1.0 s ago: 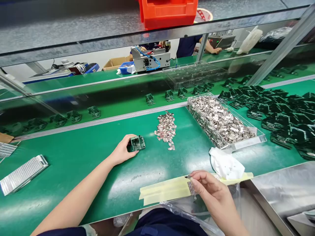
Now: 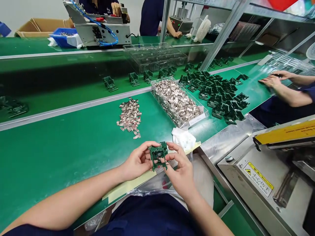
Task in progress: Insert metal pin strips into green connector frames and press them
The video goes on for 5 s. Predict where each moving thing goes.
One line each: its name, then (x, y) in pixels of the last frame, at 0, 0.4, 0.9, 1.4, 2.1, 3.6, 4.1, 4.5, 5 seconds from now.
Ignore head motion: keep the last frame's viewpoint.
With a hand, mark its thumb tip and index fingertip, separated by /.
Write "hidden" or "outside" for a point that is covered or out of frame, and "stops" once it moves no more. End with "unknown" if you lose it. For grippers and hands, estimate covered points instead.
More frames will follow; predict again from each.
green connector frame: (158, 155) (158, 158) (158, 161) (157, 164) outside hidden hidden hidden hidden
green connector frame: hidden hidden hidden hidden outside hidden (133, 91) (95, 85) (102, 85)
green connector frame: (16, 108) (16, 108) (16, 108) (16, 108) (16, 108) (16, 108) (16, 108) (16, 108) (26, 99)
left hand: (160, 163)/(159, 147) (158, 160)/(159, 150) (157, 162)/(157, 152) (158, 166)/(157, 155) outside unknown
right hand: (165, 161)/(163, 163) (162, 159)/(163, 163) (160, 160)/(163, 162) (159, 165)/(163, 169) outside unknown

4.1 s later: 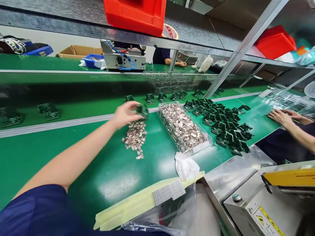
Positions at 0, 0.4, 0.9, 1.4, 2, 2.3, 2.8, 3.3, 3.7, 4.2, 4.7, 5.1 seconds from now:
green connector frame: (142, 112) (107, 101) (116, 102) stops
green connector frame: (48, 111) (48, 111) (43, 107) (73, 140) (83, 152) (85, 151) (138, 154) (147, 171) (149, 174) (146, 175) (146, 175) (145, 178)
small metal contact: hidden hidden (147, 135) (147, 136) (131, 171) (117, 204) (135, 190) (154, 175) hidden hidden hidden hidden
left hand: (142, 116)/(141, 104) (111, 105)/(100, 97) (61, 107)/(36, 103) (83, 142)/(73, 135) (87, 159)/(82, 138) (92, 158)/(83, 145) (144, 163)/(136, 148) (148, 180)/(144, 164) (147, 179)/(145, 168) (146, 178)/(142, 167) (145, 178)/(142, 169) (146, 181)/(142, 171)

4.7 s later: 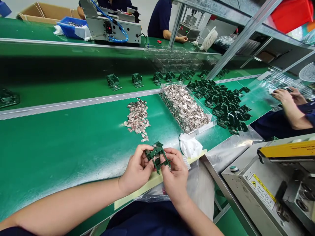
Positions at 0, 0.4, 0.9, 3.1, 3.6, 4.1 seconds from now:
green connector frame: hidden hidden outside (233, 172) (98, 79) (98, 78)
green connector frame: (157, 156) (157, 158) (174, 173) hidden hidden hidden
left hand: (156, 159)/(151, 151) (157, 161)/(151, 152) (179, 178)/(171, 162) (221, 175)/(236, 164) (105, 82)/(92, 73) unknown
right hand: (162, 160)/(160, 157) (158, 159)/(161, 161) (185, 182)/(191, 174) unknown

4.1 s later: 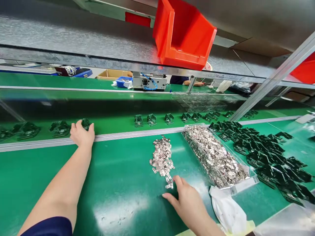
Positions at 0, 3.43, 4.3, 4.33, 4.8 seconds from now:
green connector frame: (60, 128) (123, 170) (108, 178) stops
right hand: (168, 190)/(173, 185) (237, 222)/(228, 218) outside outside outside

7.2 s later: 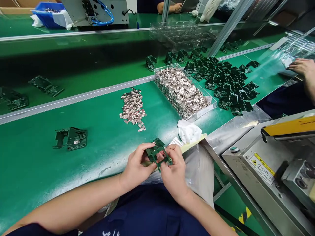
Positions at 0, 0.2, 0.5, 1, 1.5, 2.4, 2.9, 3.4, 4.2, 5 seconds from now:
green connector frame: hidden hidden hidden outside outside (241, 174) (244, 171) (139, 141) (130, 151) (130, 151)
green connector frame: (158, 153) (160, 155) (166, 159) outside outside outside stops
sheet of metal pin strips: (175, 144) (175, 144) (175, 144) (175, 144) (175, 144) (175, 144) (175, 144) (175, 144) (176, 152) (179, 151)
left hand: (155, 160)/(154, 147) (158, 162)/(156, 149) (164, 166)/(163, 150) outside outside (242, 183)/(243, 168) (245, 182)/(251, 169) (143, 148)/(138, 127) (169, 168)/(176, 158) (170, 180)/(169, 171)
right hand: (161, 153)/(160, 158) (161, 154)/(162, 159) (174, 168)/(180, 147) unknown

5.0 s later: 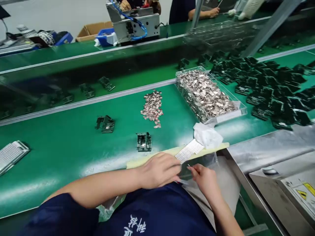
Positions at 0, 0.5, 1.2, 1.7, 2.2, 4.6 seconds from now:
green connector frame: (144, 142) (146, 146) (159, 155) (175, 164) hidden hidden
left hand: (176, 178)/(176, 168) (147, 152)/(148, 134) (155, 159)/(156, 146) (171, 172)/(176, 157) outside (288, 218)/(281, 172)
right hand: (188, 164)/(190, 172) (165, 159)/(162, 160) (161, 155)/(161, 161) (175, 182)/(189, 156) unknown

